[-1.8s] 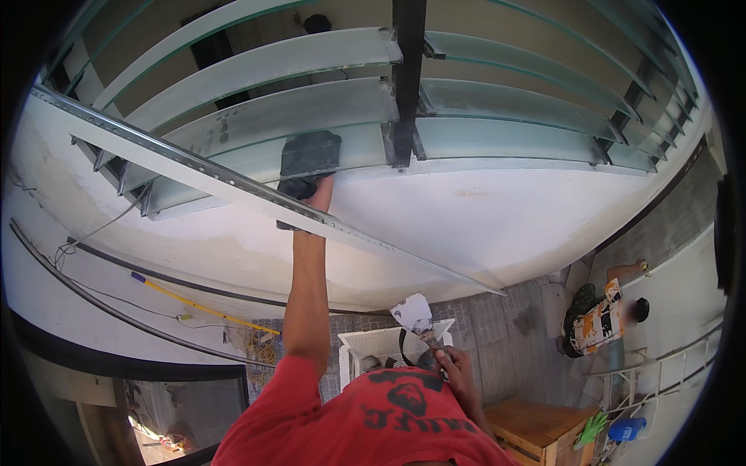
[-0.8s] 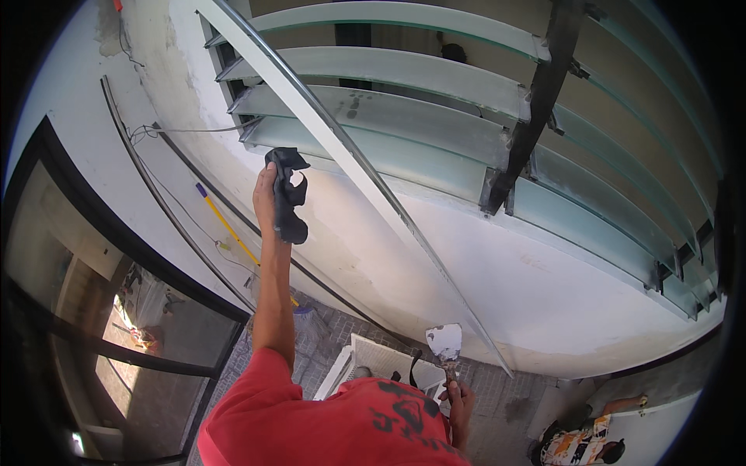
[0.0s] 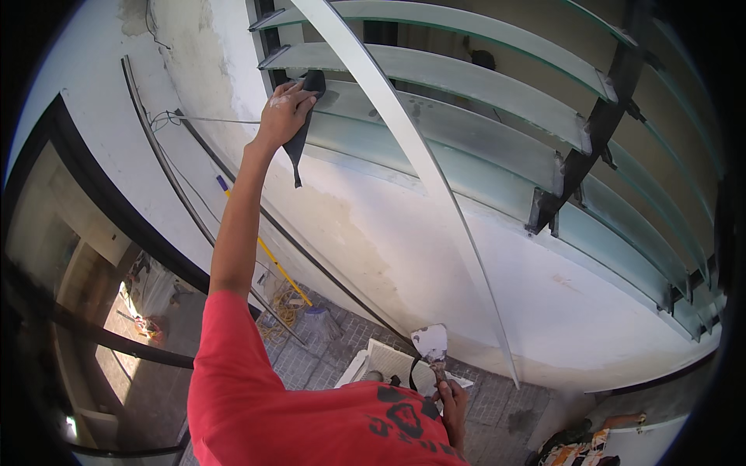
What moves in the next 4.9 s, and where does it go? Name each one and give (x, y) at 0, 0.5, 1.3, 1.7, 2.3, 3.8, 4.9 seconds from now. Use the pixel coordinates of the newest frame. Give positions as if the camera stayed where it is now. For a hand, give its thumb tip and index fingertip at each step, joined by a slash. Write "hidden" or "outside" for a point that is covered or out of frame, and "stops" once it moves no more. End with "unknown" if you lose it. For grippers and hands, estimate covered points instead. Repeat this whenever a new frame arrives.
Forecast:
dark grey cloth: (303, 114) (282, 215) (380, 343) (390, 341) (408, 359) (407, 357) (309, 89)
plaster-covered putty knife: (437, 363) (435, 358) (394, 335) (403, 334) (415, 339) (436, 341) (462, 351)
left hand: (310, 100)/(310, 91) (271, 195)/(273, 195) (377, 321)/(390, 324) (378, 329)/(383, 328) (410, 364)/(412, 338) (402, 367)/(415, 350) (324, 100)/(325, 87)
right hand: (444, 384)/(437, 389) (439, 379)/(434, 382) (382, 358)/(399, 345) (401, 355)/(412, 343) (419, 355)/(428, 347) (421, 355)/(430, 356) (442, 363)/(446, 368)

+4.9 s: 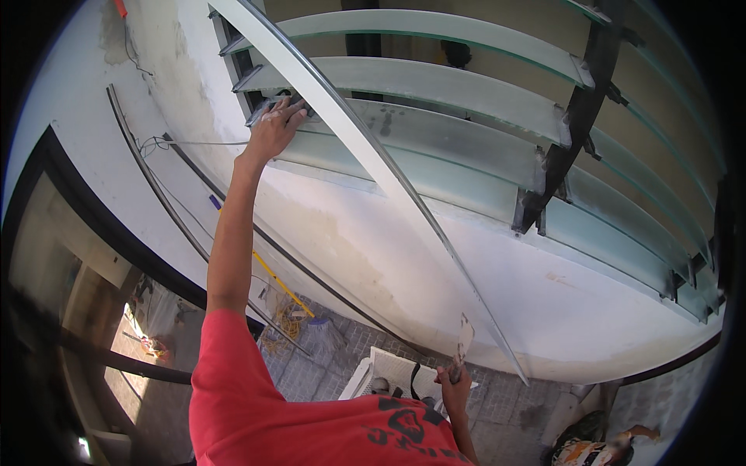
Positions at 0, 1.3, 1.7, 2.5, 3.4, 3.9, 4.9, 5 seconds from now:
dark grey cloth: (283, 107) (336, 100) (342, 117) (402, 157) (341, 121) (259, 115) (483, 140) (508, 150)
plaster-covered putty knife: (459, 355) (463, 361) (468, 366) (474, 372) (469, 375) (473, 372) (469, 377) (471, 380)
left hand: (299, 116)/(300, 103) (340, 109)/(338, 95) (331, 131)/(335, 113) (387, 158)/(397, 150) (324, 130)/(329, 118) (293, 113)/(292, 105) (477, 160)/(485, 142) (493, 166)/(502, 149)
right hand: (439, 368)/(444, 373) (446, 375)/(451, 378) (451, 380)/(456, 377) (455, 385)/(459, 390) (451, 387)/(456, 392) (454, 389)/(459, 392) (453, 390)/(457, 397) (453, 392)/(457, 399)

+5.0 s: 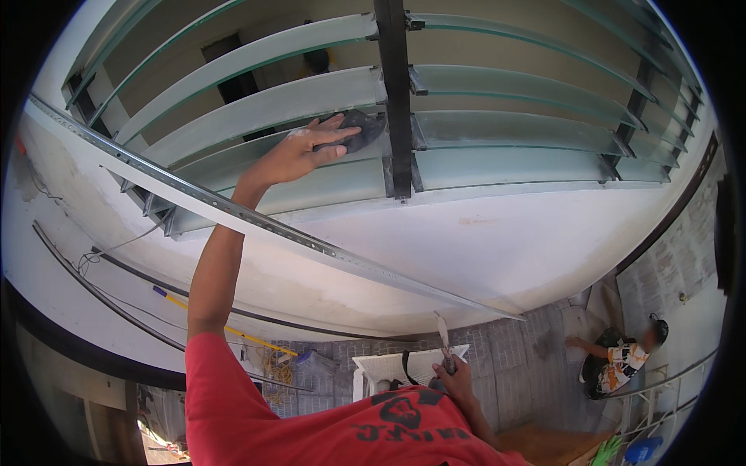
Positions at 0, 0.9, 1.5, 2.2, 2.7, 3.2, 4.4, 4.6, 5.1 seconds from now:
dark grey cloth: (356, 130) (356, 136) (341, 116) (341, 130) (335, 124) (279, 179) (339, 162) (334, 154) (170, 210)
plaster-covered putty knife: (446, 348) (451, 354) (457, 357) (453, 356) (450, 355) (457, 355) (469, 364) (467, 358) (446, 349)
left hand: (344, 153)/(352, 132) (350, 151)/(352, 141) (339, 130)/(347, 106) (337, 145)/(351, 132) (339, 137)/(350, 125) (273, 193)/(283, 178) (342, 175)/(327, 160) (312, 149)/(327, 144) (162, 221)/(164, 208)
right hand: (435, 366)/(443, 370) (436, 371)/(443, 375) (443, 375)/(451, 377) (441, 376)/(450, 380) (436, 375)/(445, 377) (441, 374)/(447, 378) (452, 383)/(459, 386) (452, 378)/(459, 382) (435, 373)/(443, 377)

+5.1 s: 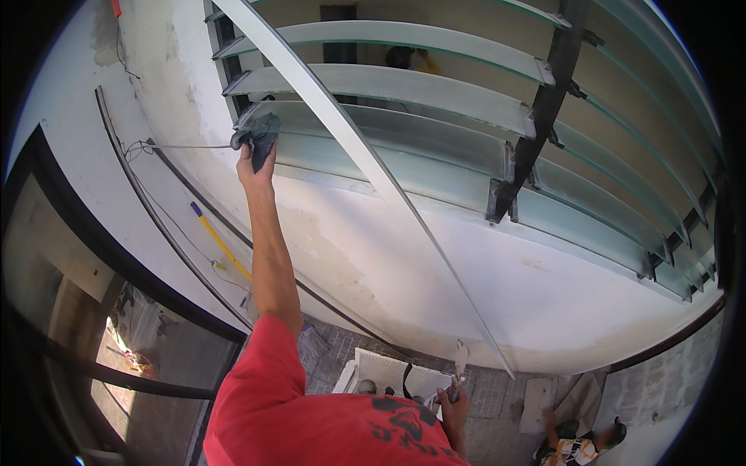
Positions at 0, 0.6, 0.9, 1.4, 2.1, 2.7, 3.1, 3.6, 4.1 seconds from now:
dark grey cloth: (258, 136) (222, 126) (235, 99) (318, 126) (286, 102) (336, 89) stops
plaster-covered putty knife: (458, 372) (462, 372) (482, 360) (545, 296) (556, 181) (554, 164) (544, 153) (551, 166) (558, 170)
left hand: (245, 143)/(251, 132) (210, 128)/(217, 120) (224, 106)/(221, 94) (324, 133)/(327, 120) (290, 97)/(282, 82) (329, 97)/(344, 79) stops
right hand: (440, 390)/(445, 396) (449, 386)/(450, 389) (479, 374)/(468, 376) (538, 315)/(549, 306) (565, 204)/(574, 195) (562, 184)/(571, 175) (555, 178)/(566, 168) (556, 184)/(565, 173) (557, 187)/(569, 180)

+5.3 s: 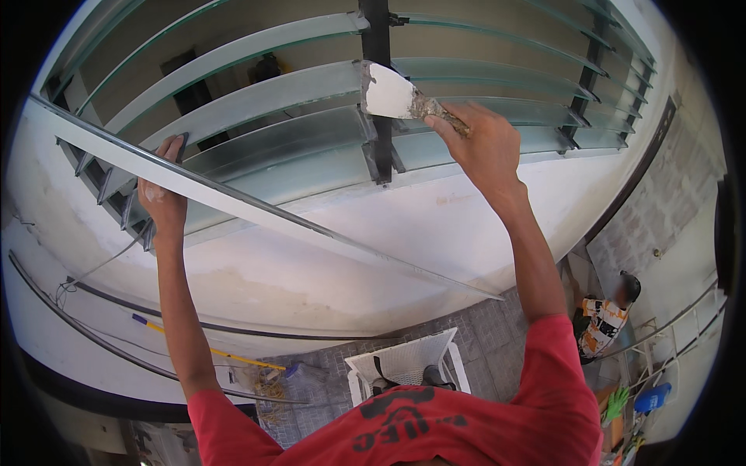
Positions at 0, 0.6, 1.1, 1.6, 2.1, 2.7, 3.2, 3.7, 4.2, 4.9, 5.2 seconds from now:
dark grey cloth: (178, 147) (178, 148) (180, 145) (179, 148) (142, 223) (177, 207) (192, 262) (346, 353) (315, 323) (343, 265) (354, 77)
plaster-covered putty knife: (420, 105) (385, 105) (419, 108) (454, 219) (400, 119) (247, 127) (355, 127) (328, 335) (303, 334) (244, 367) (244, 352)
left hand: (176, 159)/(181, 136) (175, 159)/(180, 138) (174, 158)/(181, 136) (173, 165)/(177, 138) (148, 226)/(142, 206) (206, 197)/(204, 176) (180, 253)/(174, 241) (311, 336)/(317, 324) (313, 342)/(317, 329) (244, 368)/(261, 361) (245, 358)/(260, 352)
right hand: (429, 121)/(439, 109) (404, 121)/(416, 108) (428, 125)/(440, 115) (463, 231)/(467, 225) (419, 136)/(425, 122) (268, 134)/(276, 115) (370, 149)/(369, 147) (335, 345)/(332, 337) (323, 343)/(316, 333) (373, 260)/(346, 260) (356, 104)/(344, 83)

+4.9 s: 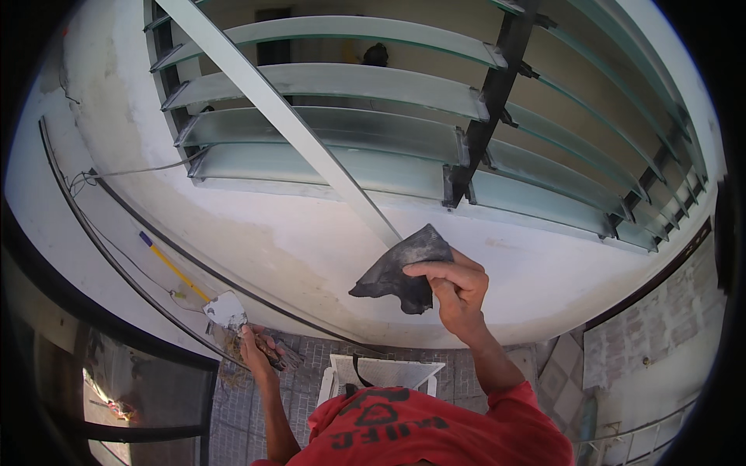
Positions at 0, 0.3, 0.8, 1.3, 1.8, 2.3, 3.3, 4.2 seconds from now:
dark grey cloth: (406, 268) (485, 105) (442, 94) (441, 98) (446, 95) (434, 94) stops
plaster-covered putty knife: (241, 327) (248, 313) (246, 277) (236, 223) (260, 154) (283, 140) (247, 124) (198, 122)
left hand: (242, 329)/(261, 328) (247, 320)/(264, 319) (251, 286)/(264, 288) (232, 236)/(259, 241) (272, 168)/(250, 161) (298, 135)/(301, 141) (250, 112)/(261, 120) (192, 110)/(203, 114)
right hand: (433, 273)/(411, 265) (477, 129)/(475, 106) (427, 132)/(421, 114) (450, 123)/(452, 114) (444, 112)/(442, 95) (443, 116)/(418, 83) stops

